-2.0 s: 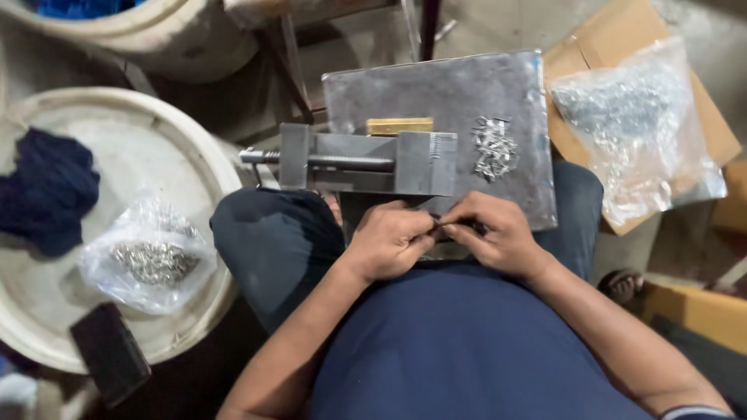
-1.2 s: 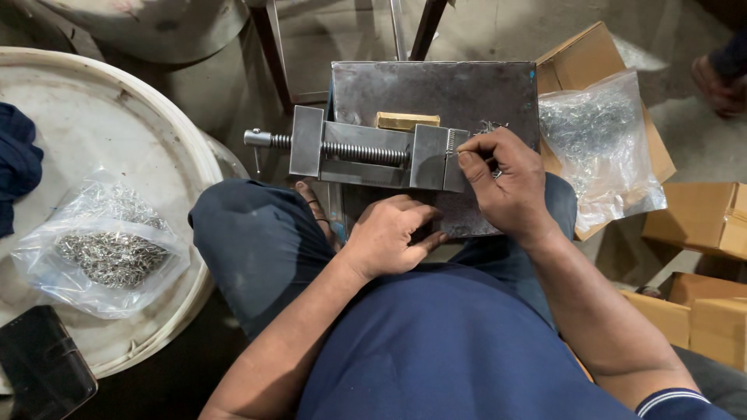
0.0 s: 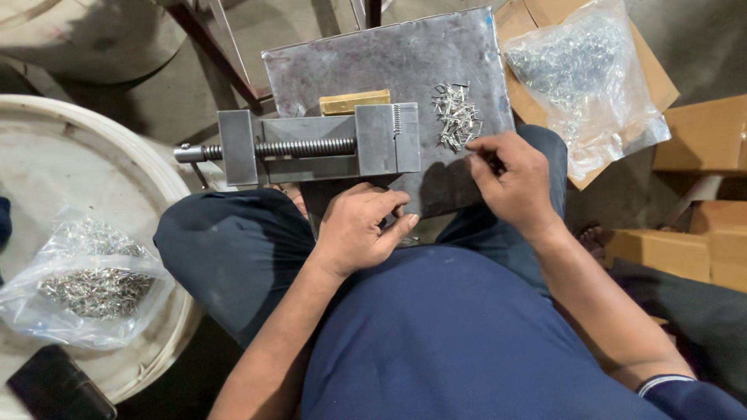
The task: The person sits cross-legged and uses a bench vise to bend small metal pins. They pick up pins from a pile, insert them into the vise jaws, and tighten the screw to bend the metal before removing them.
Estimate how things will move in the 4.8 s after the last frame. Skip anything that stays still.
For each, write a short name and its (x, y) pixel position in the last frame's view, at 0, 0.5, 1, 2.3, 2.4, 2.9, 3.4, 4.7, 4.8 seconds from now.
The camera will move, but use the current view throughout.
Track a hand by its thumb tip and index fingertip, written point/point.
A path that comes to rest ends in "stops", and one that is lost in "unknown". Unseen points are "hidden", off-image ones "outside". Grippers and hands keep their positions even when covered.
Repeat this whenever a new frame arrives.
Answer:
small silver metal pin: hidden hidden (463, 146) (427, 193) (424, 193) (414, 163) (403, 125) hidden hidden
left hand: (412, 219)/(405, 202) (413, 218)/(405, 202) (414, 217)/(407, 203) (423, 203)/(420, 194) (415, 201)/(413, 198) (410, 204)/(410, 180) stops
right hand: (471, 157)/(473, 146) (444, 152)/(449, 147) (468, 147)/(467, 143) (442, 182)/(438, 188) (434, 188)/(431, 188) (429, 154)/(435, 150) (414, 126)/(414, 121) (413, 154)/(406, 126) (413, 155)/(406, 128)

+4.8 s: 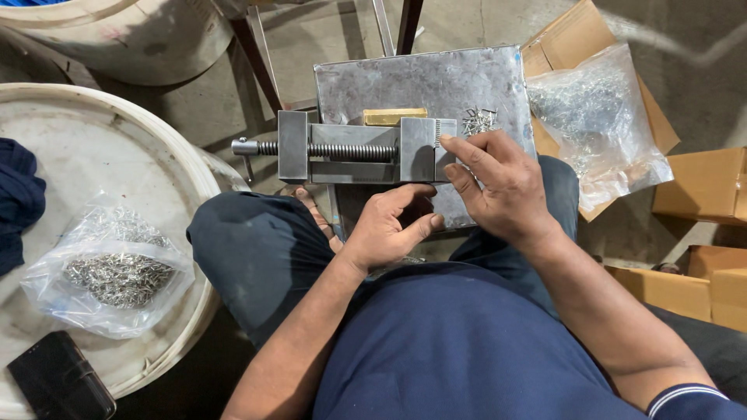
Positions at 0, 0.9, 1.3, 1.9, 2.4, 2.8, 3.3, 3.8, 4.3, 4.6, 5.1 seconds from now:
small silver metal pin: hidden hidden hidden hidden (428, 208) (439, 183) (435, 161) (432, 172) stops
left hand: (440, 221)/(435, 194) (428, 226)/(422, 204) (405, 216)/(398, 191) (423, 218)/(419, 202) (423, 201)/(421, 215) (427, 208)/(428, 209) (433, 216)/(433, 193) (429, 217)/(429, 193) (423, 219)/(421, 200) (424, 221)/(421, 201) (431, 220)/(427, 199)
right hand: (447, 167)/(444, 139) (474, 183)/(477, 167) (470, 181)/(473, 172) (465, 196)/(472, 187) (434, 215)/(437, 203) (450, 183)/(454, 176) (448, 164)/(448, 156) (467, 169)/(466, 155) (479, 182)/(479, 171) (466, 184)/(467, 170) (476, 180)/(478, 171)

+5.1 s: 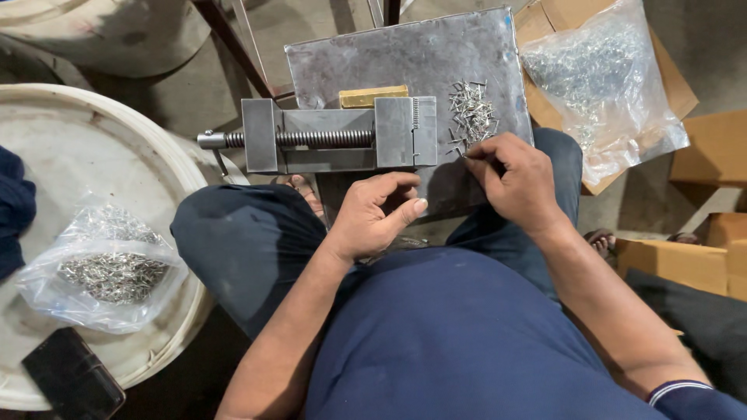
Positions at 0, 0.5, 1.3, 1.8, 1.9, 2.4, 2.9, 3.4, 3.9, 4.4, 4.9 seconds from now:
small silver metal pin: (463, 155) (460, 152) hidden hidden hidden (392, 201) (427, 159) (414, 153) (409, 157) (409, 157) hidden
small silver metal pin: hidden hidden hidden hidden hidden hidden hidden hidden hidden (446, 150) (427, 168)
left hand: (423, 207)/(419, 183) (422, 207)/(417, 184) (394, 216)/(396, 195) (394, 215)/(397, 202) (391, 208)/(395, 202) (392, 206)/(390, 209) (423, 212)/(420, 175) (423, 212)/(421, 175) (419, 215)/(416, 187) (416, 214)/(413, 189) (398, 211)/(394, 189)
right hand: (474, 159)/(475, 149) (470, 161)/(469, 150) (405, 197)/(404, 188) (408, 196)/(408, 188) (409, 201)/(407, 192) (411, 206)/(408, 196) (439, 158)/(442, 152) (428, 153)/(425, 143) (472, 165)/(469, 154) (453, 165)/(447, 149) (449, 160)/(447, 147)

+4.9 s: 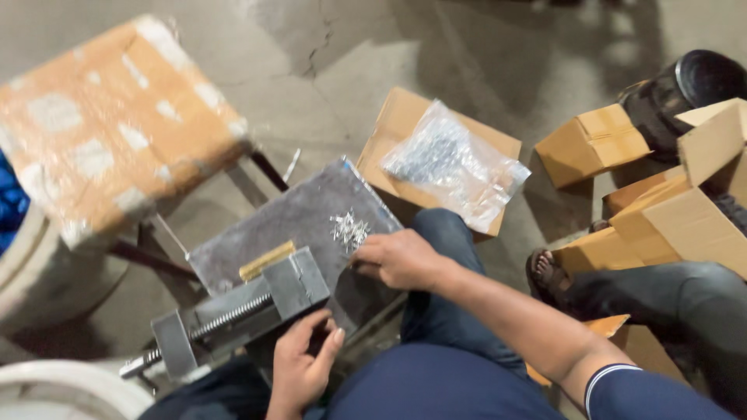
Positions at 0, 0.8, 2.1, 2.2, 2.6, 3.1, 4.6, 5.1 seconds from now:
small silver metal pin: (339, 290) (327, 323) (312, 287) (312, 287) (312, 287) hidden hidden hidden
small silver metal pin: hidden hidden hidden hidden (367, 265) (363, 298) (321, 274) hidden
left hand: (340, 333)/(329, 315) (345, 313)/(342, 299) (351, 318)/(341, 293) (349, 319)/(339, 294) (347, 325)/(337, 303) (351, 323)/(343, 298) (348, 320)/(344, 303) (343, 326)/(338, 309)
right hand: (362, 271)/(355, 262) (334, 323)/(335, 313) (337, 268)/(330, 262) (353, 251)/(348, 244) (368, 272)/(366, 259) (369, 291)/(369, 294) (343, 259)/(336, 252) (371, 268)/(368, 260)

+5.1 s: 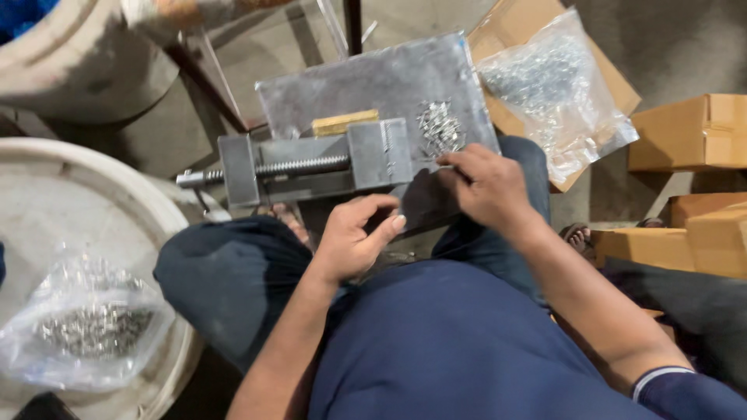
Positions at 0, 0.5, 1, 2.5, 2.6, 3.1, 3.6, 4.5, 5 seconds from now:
small silver metal pin: (442, 166) hidden hidden (394, 158) (393, 158) hidden hidden hidden hidden
small silver metal pin: hidden hidden hidden hidden hidden hidden (444, 171) (410, 213) (403, 156)
left hand: (402, 221)/(399, 203) (400, 207)/(394, 193) (383, 221)/(379, 212) (404, 215)/(404, 193) (404, 214)/(404, 193) (401, 219)/(398, 196) (399, 224)/(395, 205) (406, 220)/(405, 226) (408, 216)/(406, 193)
right hand: (442, 174)/(442, 164) (411, 179)/(420, 170) (412, 213)/(417, 208) (403, 162)/(405, 158) (403, 162)/(405, 158) (465, 155)/(460, 144) (443, 178)/(447, 171) (418, 214)/(417, 206) (413, 158)/(414, 152)

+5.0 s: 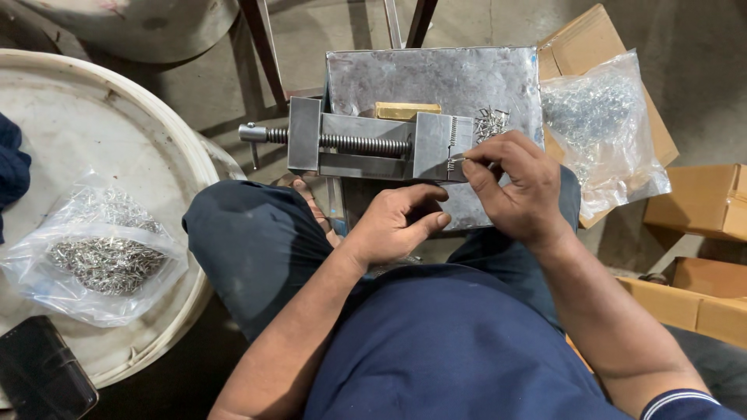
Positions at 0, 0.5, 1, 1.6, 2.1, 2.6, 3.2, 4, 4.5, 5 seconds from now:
small silver metal pin: hidden hidden hidden hidden (453, 190) (457, 192) (452, 218) (455, 172) (454, 162) (453, 159)
left hand: (447, 219)/(446, 196) (446, 220)/(445, 198) (438, 224)/(438, 204) (434, 225)/(432, 205) (439, 224)/(437, 205) (441, 225)/(439, 204) (449, 225)/(448, 210) (447, 217)/(447, 197) stops
right hand: (468, 163)/(471, 157) (463, 165)/(465, 153) (492, 182)/(494, 168) (462, 191)/(461, 181) (463, 198)/(460, 185) (467, 202)/(462, 187) (465, 220)/(460, 220) (469, 171)/(472, 168) (465, 164)/(468, 160) (461, 162)/(464, 156)

